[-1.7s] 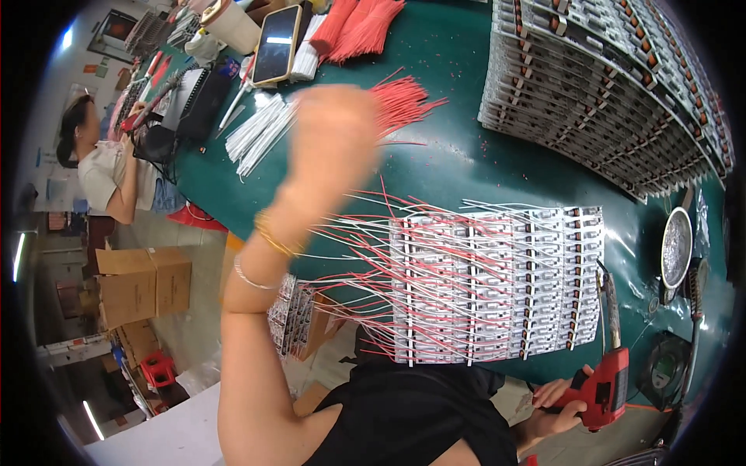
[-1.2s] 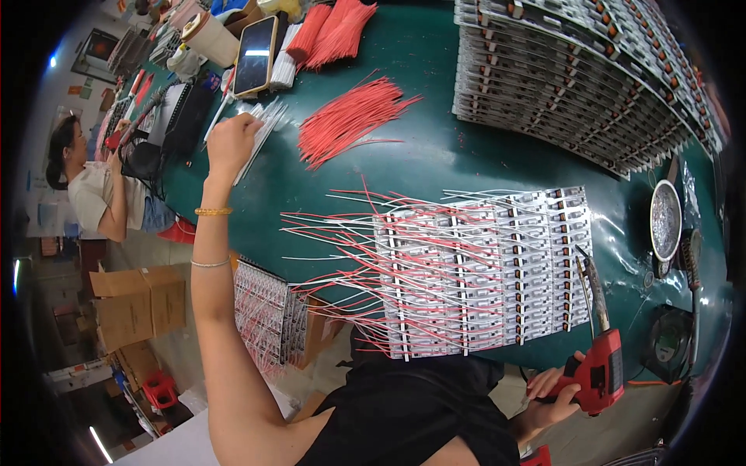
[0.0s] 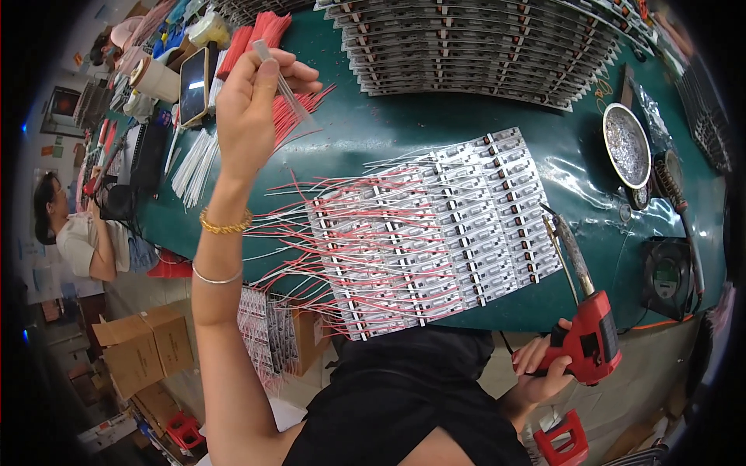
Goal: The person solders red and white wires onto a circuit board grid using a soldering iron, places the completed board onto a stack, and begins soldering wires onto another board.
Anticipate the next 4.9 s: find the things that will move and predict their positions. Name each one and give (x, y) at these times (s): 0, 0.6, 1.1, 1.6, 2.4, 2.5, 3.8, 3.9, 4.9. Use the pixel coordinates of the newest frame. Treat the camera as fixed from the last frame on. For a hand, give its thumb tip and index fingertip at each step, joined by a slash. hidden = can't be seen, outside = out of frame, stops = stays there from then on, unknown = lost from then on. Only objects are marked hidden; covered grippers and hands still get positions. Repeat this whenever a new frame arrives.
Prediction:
red soldering gun: (593, 317) (594, 322) (575, 323) (560, 325) (583, 341) (583, 341) (571, 341) (574, 343) (562, 345)
small bunch of white wires: (286, 87) (360, 87) (446, 203) (449, 212) (437, 176) (436, 185) (454, 223) (459, 226) (459, 232)
left hand: (271, 59)/(293, 60) (361, 91)/(367, 97) (479, 208)/(464, 200) (480, 217)/(471, 210) (472, 194)/(462, 186) (474, 200)/(464, 193) (483, 224)/(481, 223) (486, 226)/(489, 223) (483, 235)/(482, 230)
right hand: (572, 360)/(563, 314) (569, 366)/(563, 319) (552, 376)/(544, 321) (534, 378)/(527, 329) (540, 387)/(546, 336) (545, 388)/(548, 336) (546, 390)/(539, 338) (540, 393)/(542, 341) (537, 397)/(538, 343)

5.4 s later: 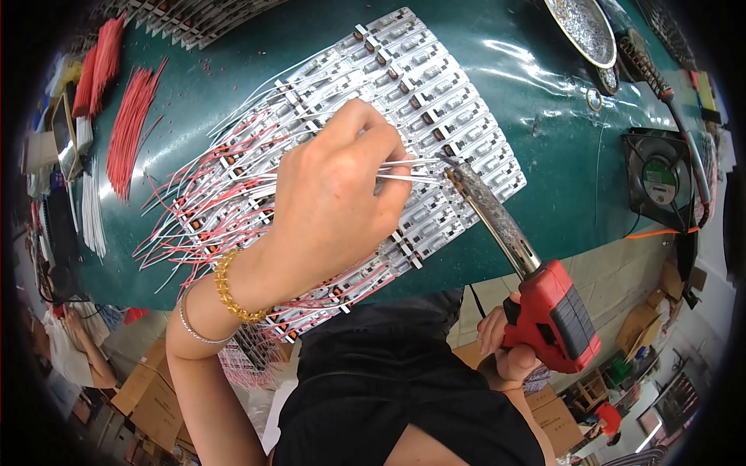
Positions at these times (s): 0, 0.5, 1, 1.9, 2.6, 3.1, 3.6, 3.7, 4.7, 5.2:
red soldering gun: (547, 289) (556, 291) (561, 299) (551, 297) (538, 306) (542, 306) (547, 310) (555, 312) (544, 318) (561, 319)
small bunch of white wires: (356, 174) (352, 165) (355, 176) (360, 181) (375, 196) (374, 195) (376, 194) (372, 194) (382, 207) (371, 200)
left hand: (393, 165)/(389, 162) (393, 161)/(385, 157) (404, 174)/(400, 167) (408, 175)/(402, 170) (414, 190)/(407, 187) (419, 191)/(410, 191) (419, 190)/(410, 189) (419, 192)/(411, 190) (420, 204)/(419, 203) (416, 196)/(417, 188)
right hand: (511, 365)/(512, 283) (529, 368)/(516, 283) (537, 376)/(522, 289) (530, 370)/(513, 288) (494, 376)/(500, 313) (505, 377)/(507, 302) (519, 380)/(509, 300) (532, 377)/(513, 301) (503, 374)/(501, 322) (531, 384)/(522, 307)

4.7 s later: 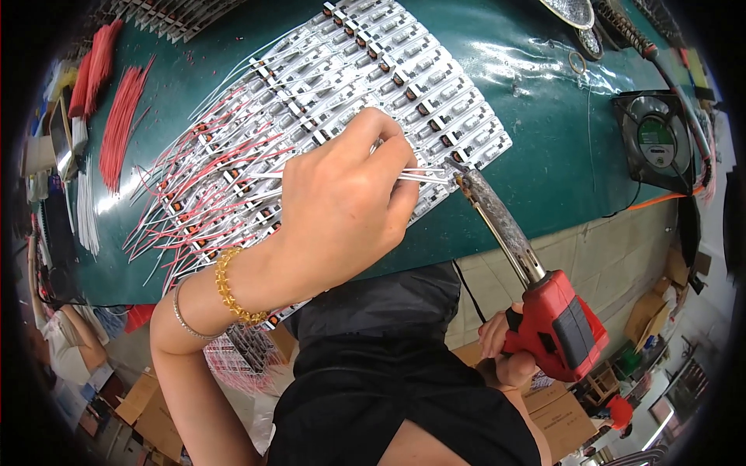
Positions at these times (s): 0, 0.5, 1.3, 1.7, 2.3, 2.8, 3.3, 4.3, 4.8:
red soldering gun: (549, 298) (568, 296) (546, 304) (546, 307) (550, 315) (593, 277) (650, 261) (617, 241) (655, 101)
small bunch of white wires: (361, 176) (347, 166) (372, 183) (371, 185) (379, 189) (69, 168) hidden hidden hidden
small bunch of red wires: hidden hidden hidden hidden hidden hidden hidden (135, 93) (233, 63)
left hand: (402, 172)/(399, 169) (394, 160)/(394, 149) (415, 180)/(409, 176) (420, 182)/(413, 175) (428, 186)/(421, 178) (75, 168)/(83, 182) (139, 127)/(132, 108) (151, 73)/(150, 82) (264, 50)/(252, 58)
right hand: (508, 362)/(503, 306) (539, 370)/(524, 287) (527, 375)/(512, 297) (524, 373)/(506, 310) (529, 373)/(514, 309) (564, 337)/(559, 264) (598, 326)/(629, 238) (563, 313)/(584, 225) (645, 132)/(629, 117)

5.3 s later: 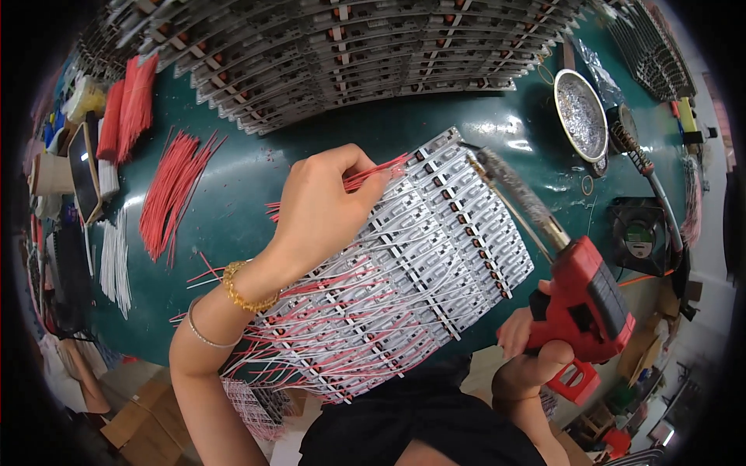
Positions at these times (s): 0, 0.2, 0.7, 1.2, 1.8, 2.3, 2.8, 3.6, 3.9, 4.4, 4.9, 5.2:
red soldering gun: (579, 268) (545, 261) (528, 266) (545, 269) (533, 276) (537, 279) (529, 277) (550, 288) (533, 290) (541, 291) (549, 296) (542, 302)
small bunch of red wires: (345, 183) (348, 187) (349, 188) (344, 182) (352, 194) (353, 195) (354, 196) (363, 203) (369, 206) (368, 206) (370, 205) (377, 214)
left hand: (379, 179)/(367, 185) (380, 180)/(369, 186) (382, 180)/(368, 184) (378, 172)/(368, 175) (386, 192)/(372, 191) (387, 191)/(373, 188) (384, 189)/(377, 189) (395, 197)/(388, 195) (396, 200)/(390, 196) (400, 198)/(390, 198) (404, 205)/(394, 199) (404, 211)/(395, 207)
right hand: (568, 359)/(543, 274) (550, 343)/(517, 276) (498, 342)/(504, 296) (529, 347)/(512, 282) (524, 352)/(506, 298) (516, 354)/(509, 299) (500, 347)/(505, 306) (534, 362)/(517, 295) (522, 363)/(507, 301) (517, 365)/(511, 306) (534, 366)/(516, 302) (534, 371)/(514, 309)

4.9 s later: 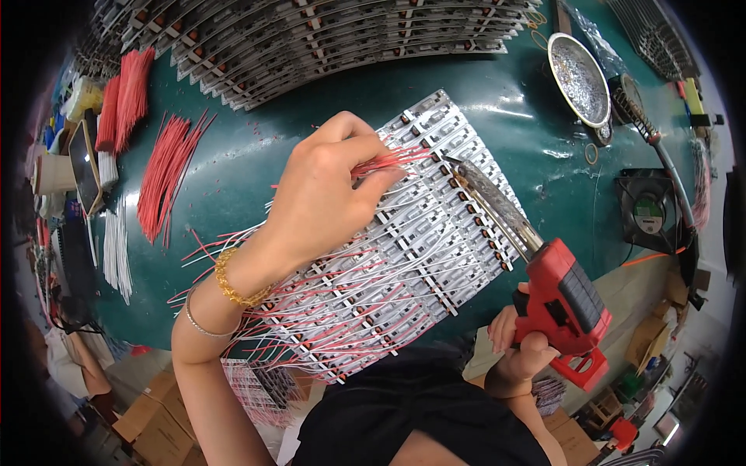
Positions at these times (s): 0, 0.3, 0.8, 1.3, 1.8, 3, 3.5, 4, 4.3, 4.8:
red soldering gun: (554, 268) (546, 275) (540, 269) (556, 277) (572, 286) (555, 283) (564, 291) (546, 293) (555, 296) (564, 297)
small bunch of red wires: (354, 171) (363, 181) (363, 187) (362, 188) (353, 189) (365, 196) (371, 206) (375, 213) (376, 212) (368, 207)
left hand: (390, 170)/(380, 164) (392, 177)/(382, 172) (394, 179)/(387, 173) (397, 178)/(387, 174) (395, 175)/(393, 170) (408, 194)/(398, 186) (415, 206)/(412, 200) (409, 205)/(407, 204) (412, 204)/(407, 205) (417, 198)/(411, 191)
right hand: (537, 345)/(519, 276) (538, 351)/(517, 284) (526, 345)/(510, 298) unknown

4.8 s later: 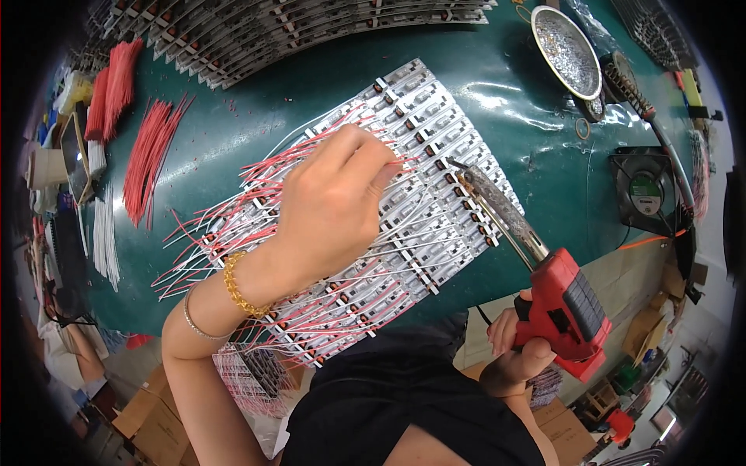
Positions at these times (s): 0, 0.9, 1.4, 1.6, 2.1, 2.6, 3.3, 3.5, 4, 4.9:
red soldering gun: (556, 277) (535, 284) (547, 288) (550, 288) (549, 301) (537, 296) (581, 284) (573, 275) (569, 283) (568, 303)
small bunch of red wires: (340, 176) (357, 190) (355, 191) (342, 191) (366, 204) (369, 203) hidden hidden hidden hidden
small bunch of red wires: hidden hidden hidden hidden hidden hidden hidden hidden (156, 143) (367, 209)
left hand: (393, 167)/(384, 158) (402, 191)/(398, 186) (404, 190)/(399, 183) (403, 192)/(396, 187) (423, 198)/(414, 204) (423, 198)/(410, 205) (239, 148)/(234, 132) (159, 148)/(153, 140) (162, 151)/(162, 135) (387, 203)/(377, 203)
right hand: (543, 353)/(523, 282) (515, 353)/(508, 303) (530, 359)/(515, 290) (535, 363)/(518, 290) (538, 373)/(520, 295) (503, 351)/(498, 317) (566, 338)/(548, 285) (560, 333)/(540, 281) (552, 342)/(534, 290) (551, 365)/(530, 304)

